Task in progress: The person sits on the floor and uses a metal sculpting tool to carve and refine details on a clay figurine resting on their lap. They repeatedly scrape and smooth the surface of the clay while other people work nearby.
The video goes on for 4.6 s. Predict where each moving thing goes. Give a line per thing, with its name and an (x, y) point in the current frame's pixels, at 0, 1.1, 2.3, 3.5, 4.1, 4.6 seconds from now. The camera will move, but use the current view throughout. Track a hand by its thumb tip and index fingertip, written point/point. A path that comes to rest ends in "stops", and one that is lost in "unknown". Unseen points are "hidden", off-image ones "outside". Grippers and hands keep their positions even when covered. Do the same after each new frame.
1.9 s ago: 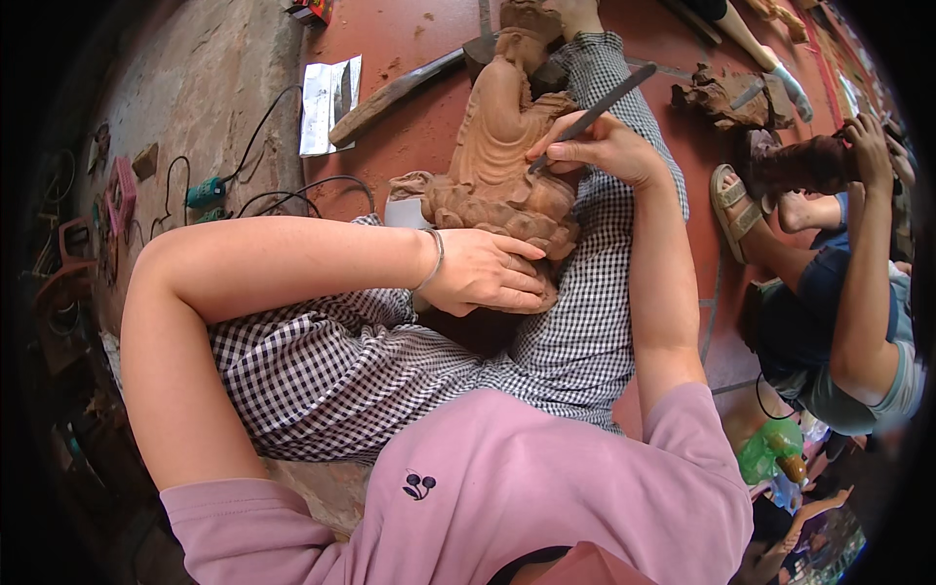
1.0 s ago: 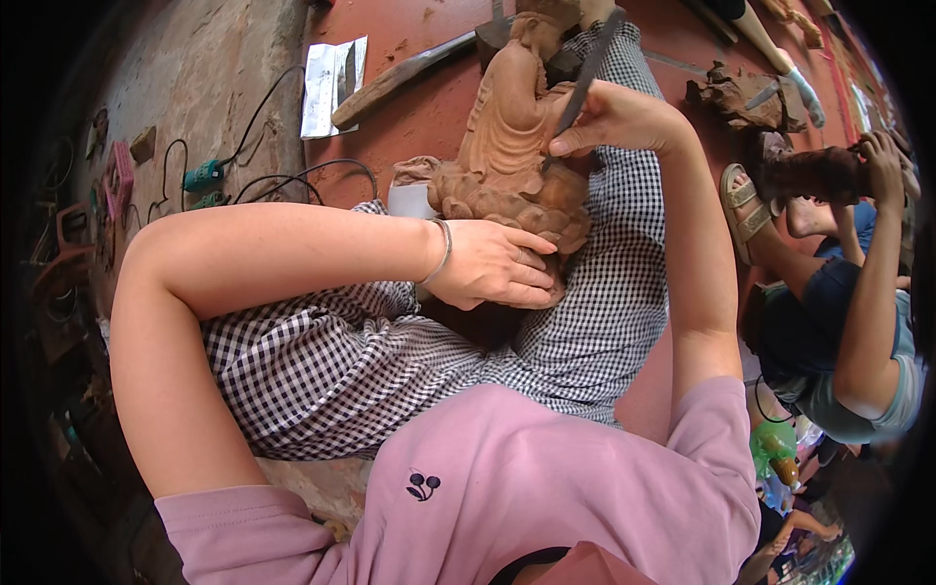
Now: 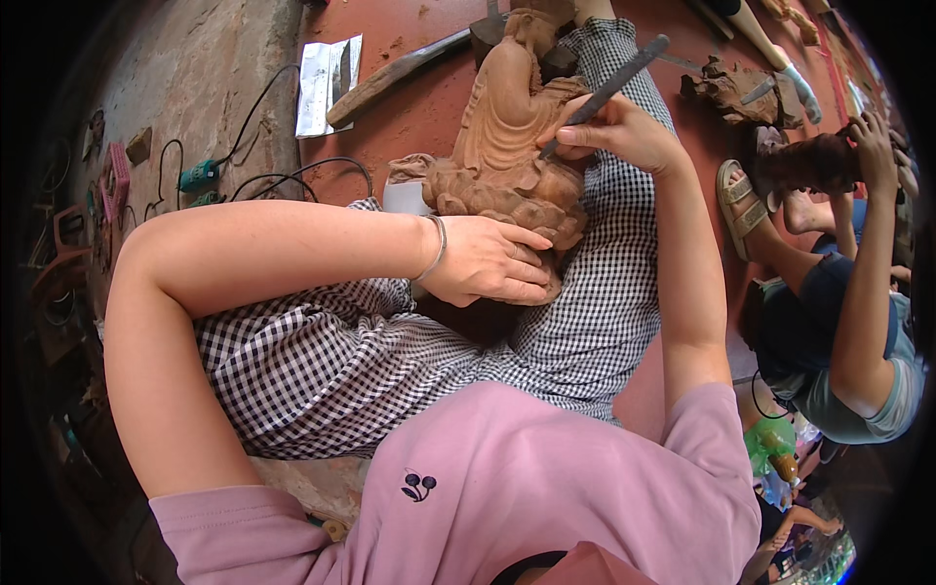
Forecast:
flat metal carving tool with rounded end: (604, 94) (622, 129) (623, 129) (618, 126) (625, 126) (620, 114)
right hand: (559, 133)/(548, 131) (569, 143)/(557, 143) (566, 151)/(557, 145) stops

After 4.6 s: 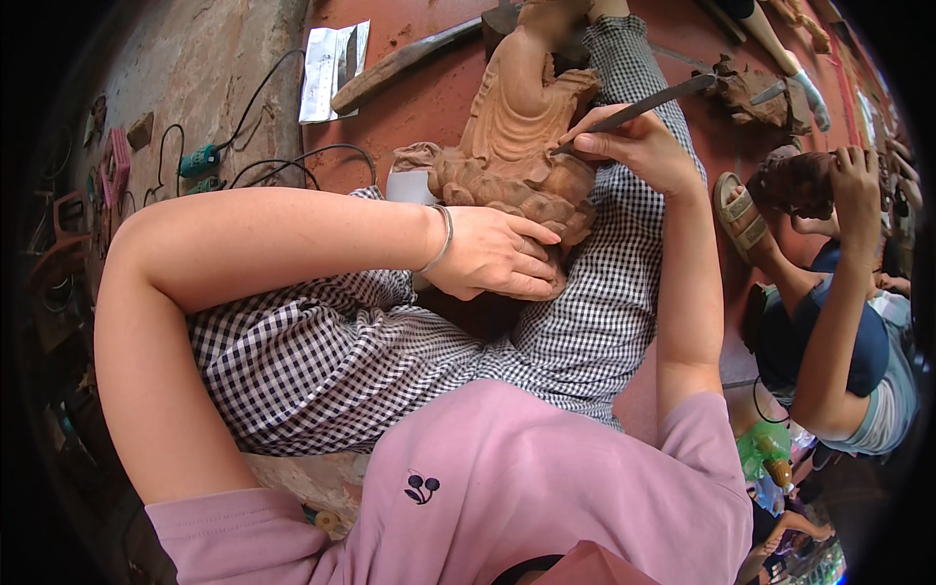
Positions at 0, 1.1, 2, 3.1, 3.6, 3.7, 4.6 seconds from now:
flat metal carving tool with rounded end: (633, 110) (658, 135) (558, 74) (573, 76) (580, 77) (575, 78) (645, 132)
right hand: (575, 143)/(571, 137) (594, 148)/(592, 142) (550, 143)/(542, 120) (554, 143)/(552, 124) (554, 143)/(554, 126) (550, 140)/(551, 124) (574, 147)/(568, 142)

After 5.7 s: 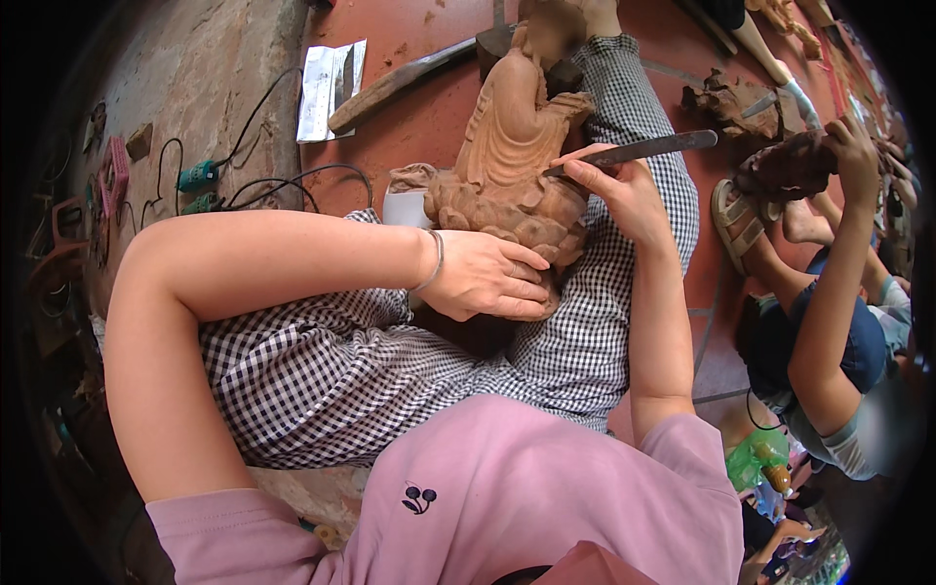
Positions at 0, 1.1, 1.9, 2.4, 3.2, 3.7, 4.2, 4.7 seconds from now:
brown Buddha figurine on lotus base: (509, 164) (493, 155) (490, 138) (490, 141) (494, 113) (514, 159) stops
flat metal carving tool with rounded end: (632, 151) outside (330, 93) stops
flat metal carving tool with pointed end: hidden hidden hidden hidden (685, 112) (622, 164) (619, 156) (622, 141)
left hand: (482, 310)/(548, 310) (411, 20)/(411, 20) (352, 103)/(339, 105) (348, 90)/(339, 95) (592, 224)/(618, 179) (500, 332)/(537, 322) (507, 332)/(522, 324) (506, 334)/(524, 321)
right hand: (569, 168)/(561, 166) (522, 157)/(526, 155) (537, 164)/(536, 170) (532, 164)/(531, 167) (641, 154)/(642, 141) (586, 169)/(591, 161) (564, 181)/(567, 175) (563, 176)/(566, 173)

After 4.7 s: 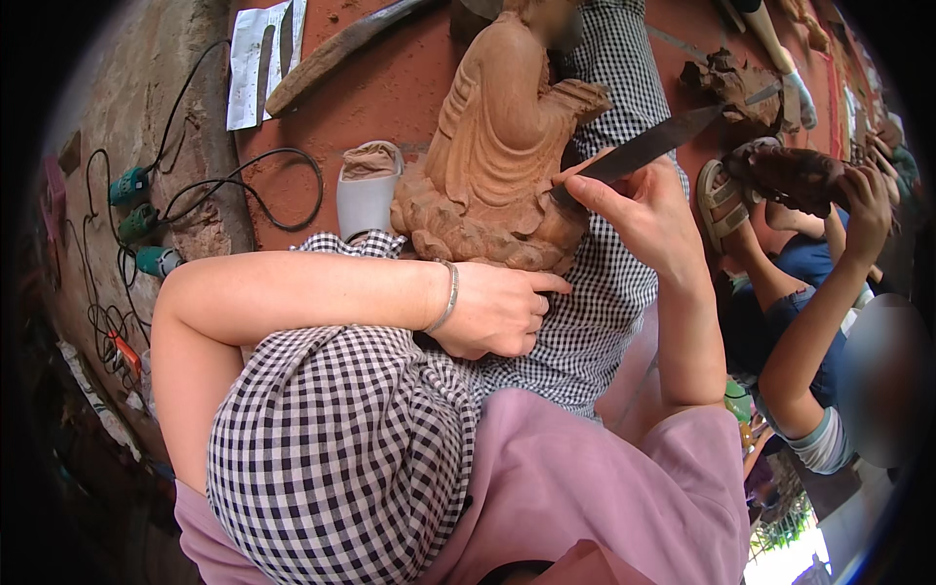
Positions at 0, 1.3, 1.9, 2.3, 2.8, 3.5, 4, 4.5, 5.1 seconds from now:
flat metal carving tool with pointed end: (639, 151) (627, 202) (621, 188) (624, 184) (628, 174) (623, 162) (634, 175) (627, 168) (630, 181)
right hand: (564, 188)/(564, 177) (577, 225)/(573, 205) (572, 213)/(563, 194) (573, 214)/(561, 190) (576, 202)/(564, 185) (570, 195)/(563, 176) (571, 196)/(565, 177) (574, 196)/(562, 180) (581, 200)/(571, 185)

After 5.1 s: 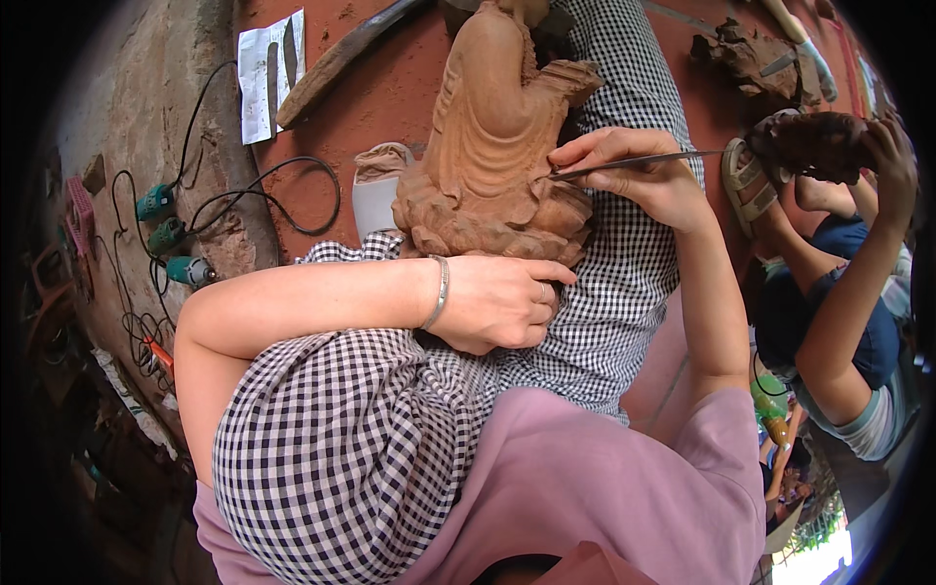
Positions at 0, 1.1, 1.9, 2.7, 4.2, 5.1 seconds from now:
brown Buddha figurine on lotus base: (493, 149) (531, 154) (551, 166) (521, 184) stops
flat metal carving tool with pointed end: (635, 161) (636, 124) (600, 104) (580, 81) (610, 85) (626, 84)
left hand: (509, 342)/(529, 326) (524, 325)/(538, 317) (570, 327)/(585, 316) (596, 91)/(546, 75) (614, 86)/(588, 73) (632, 78)/(612, 63)
right hand: (585, 185)/(573, 170) (579, 160)/(589, 167) (594, 147)/(598, 131) (592, 145)/(578, 111) (589, 155)/(587, 113) (601, 146)/(590, 124)

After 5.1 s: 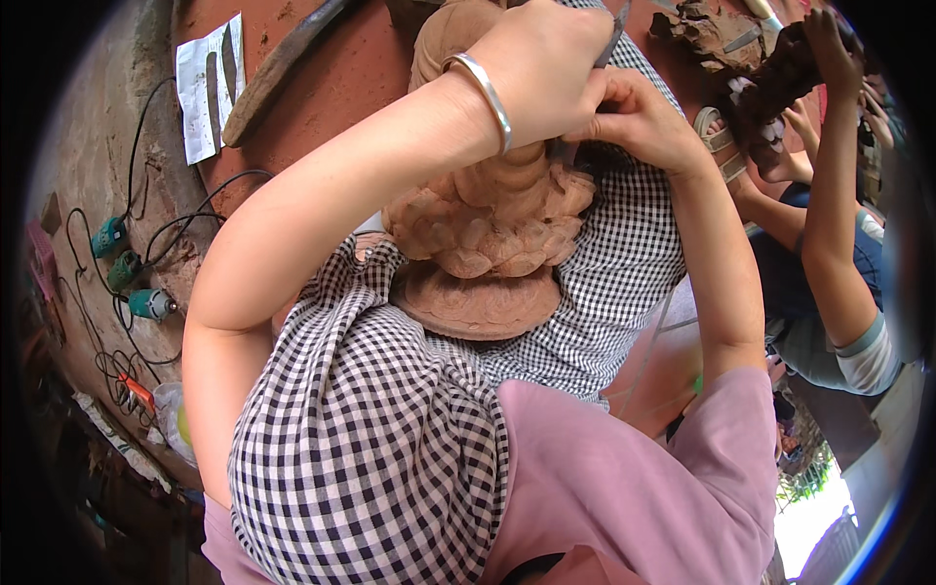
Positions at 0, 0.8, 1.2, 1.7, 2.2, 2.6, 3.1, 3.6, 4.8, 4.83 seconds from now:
flat metal carving tool with pointed end: (592, 70) (599, 46) (584, 61) (559, 67) (649, 170) (606, 237) (601, 243) (619, 227) (592, 247) (588, 249)
left hand: (599, 64)/(578, 48) (607, 51)/(587, 34) (588, 70)/(555, 53) (567, 78)/(533, 67) (393, 53)/(392, 46) (395, 116)/(404, 114) stops
right hand: (566, 135)/(552, 113) (565, 122)/(553, 108) (553, 139)/(551, 107) (548, 147)/(549, 111) (597, 151)/(598, 153) (531, 197)/(546, 188) (535, 203)/(548, 194) (546, 198)/(553, 192) (525, 207)/(537, 194) (524, 208)/(537, 194)

